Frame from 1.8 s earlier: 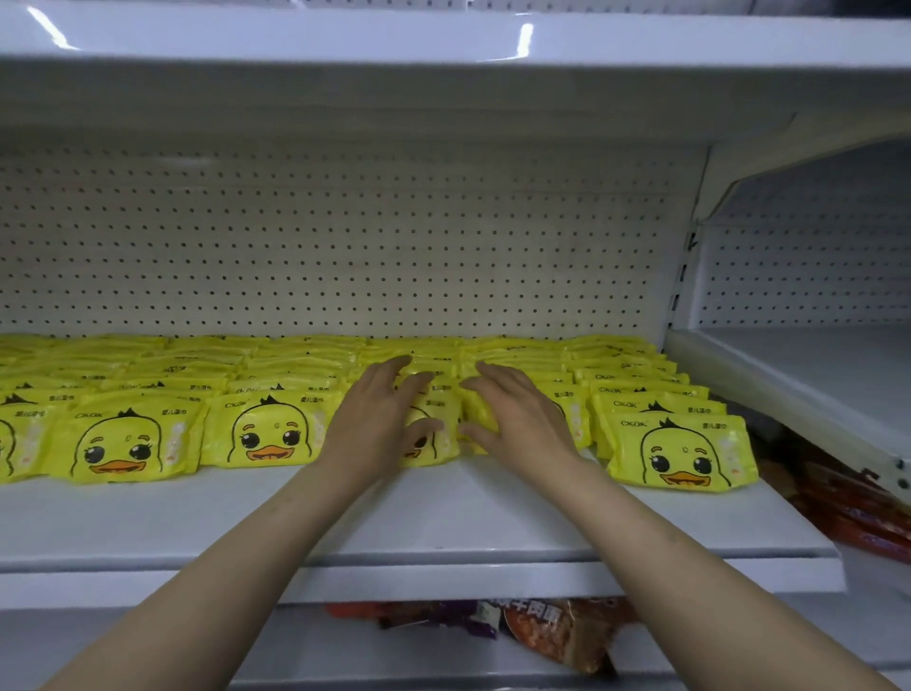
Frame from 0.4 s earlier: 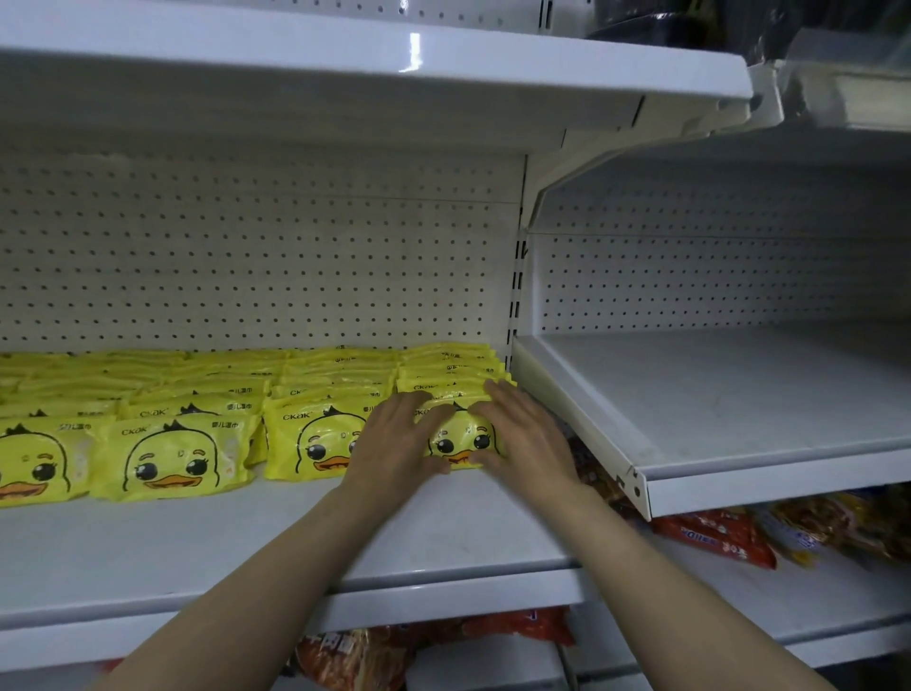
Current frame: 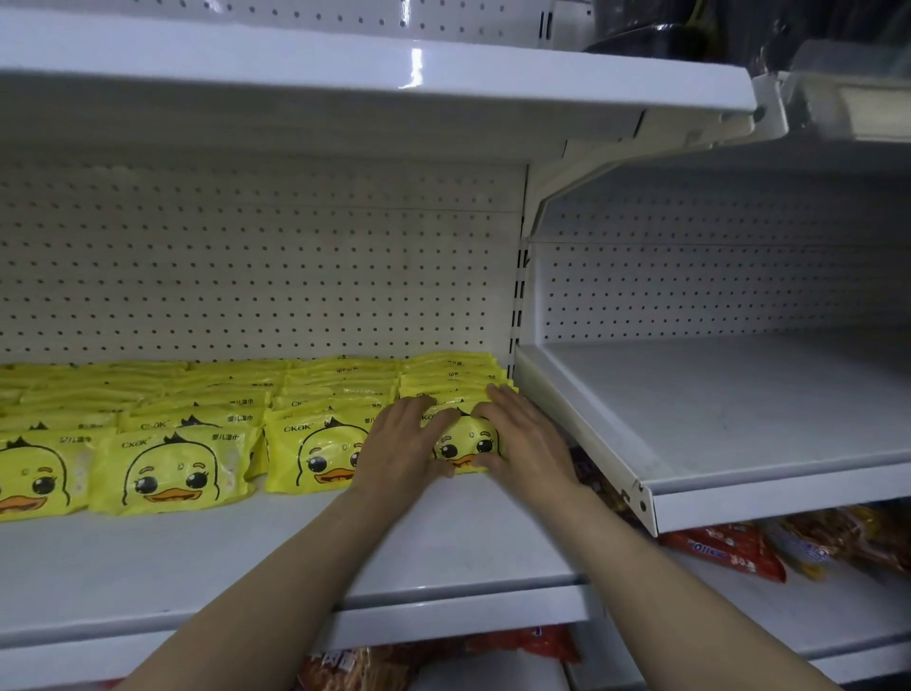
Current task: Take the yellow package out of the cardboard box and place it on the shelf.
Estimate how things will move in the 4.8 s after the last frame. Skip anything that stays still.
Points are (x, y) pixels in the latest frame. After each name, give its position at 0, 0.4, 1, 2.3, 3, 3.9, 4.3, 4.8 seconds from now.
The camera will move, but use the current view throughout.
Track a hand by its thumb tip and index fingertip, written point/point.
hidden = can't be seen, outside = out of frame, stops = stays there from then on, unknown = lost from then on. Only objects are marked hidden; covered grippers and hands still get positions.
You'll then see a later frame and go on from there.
left hand: (451, 483)/(451, 419) (450, 484)/(451, 419) (453, 456)/(429, 404) (380, 488)/(380, 427) (356, 474)/(349, 416) (351, 472)/(356, 412) (350, 471)/(355, 409) (352, 477)/(367, 418)
right hand: (472, 461)/(476, 413) (474, 465)/(478, 416) (470, 429)/(488, 380) (429, 454)/(434, 397) (411, 461)/(421, 403) (406, 458)/(420, 400) (410, 455)/(421, 405) (405, 461)/(422, 412)

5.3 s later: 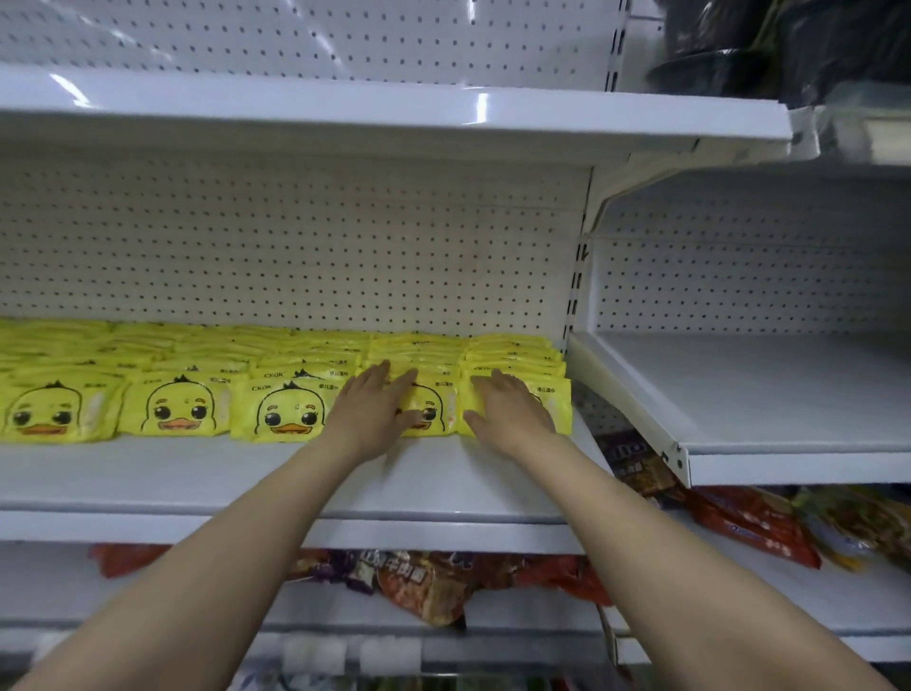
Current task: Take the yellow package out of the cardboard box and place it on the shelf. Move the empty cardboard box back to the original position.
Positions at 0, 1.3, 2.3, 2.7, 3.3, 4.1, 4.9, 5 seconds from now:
left hand: (419, 407)/(411, 364) outside outside outside unknown
right hand: (468, 408)/(476, 377) outside outside outside outside unknown

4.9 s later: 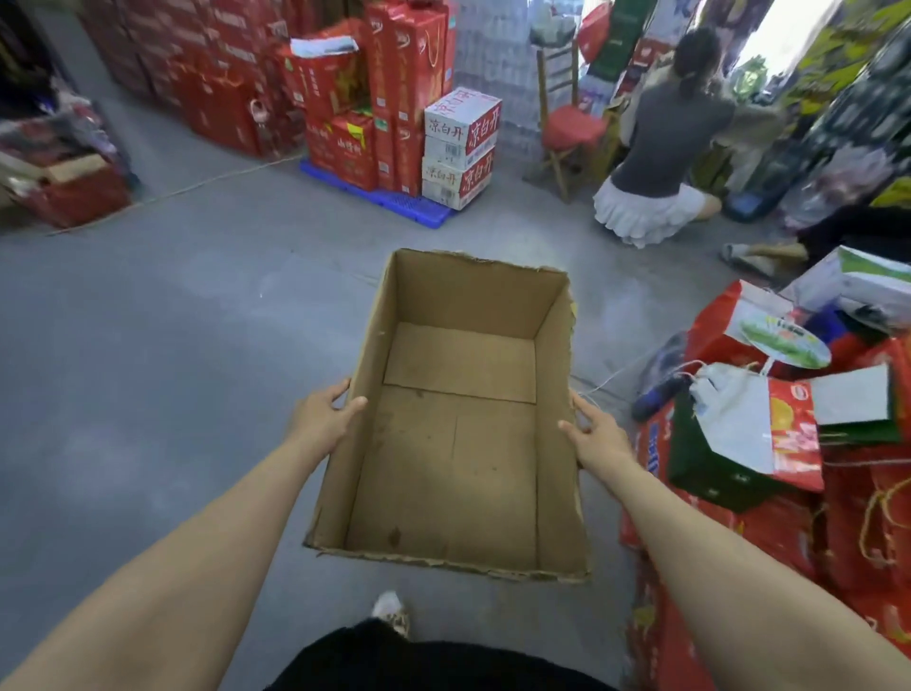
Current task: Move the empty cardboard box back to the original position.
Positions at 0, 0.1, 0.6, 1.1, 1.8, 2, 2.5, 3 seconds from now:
open brown cardboard box: (455, 416) (448, 376) (443, 251) (432, 168) (444, 106) (454, 97) (465, 92) (465, 98)
left hand: (365, 395)/(347, 379) (360, 337)/(344, 325) (385, 194)/(375, 191) (385, 107)/(376, 107) (412, 47)/(409, 49) (424, 42)/(421, 45) (438, 43)/(436, 43) (438, 49)/(438, 49)
right hand: (559, 421)/(572, 389) (541, 369)/(552, 341) (508, 226)/(515, 205) (480, 136)/(485, 121) (479, 78)/(487, 73) (487, 66)/(494, 60) (496, 62)/(502, 57) (496, 68)/(502, 64)

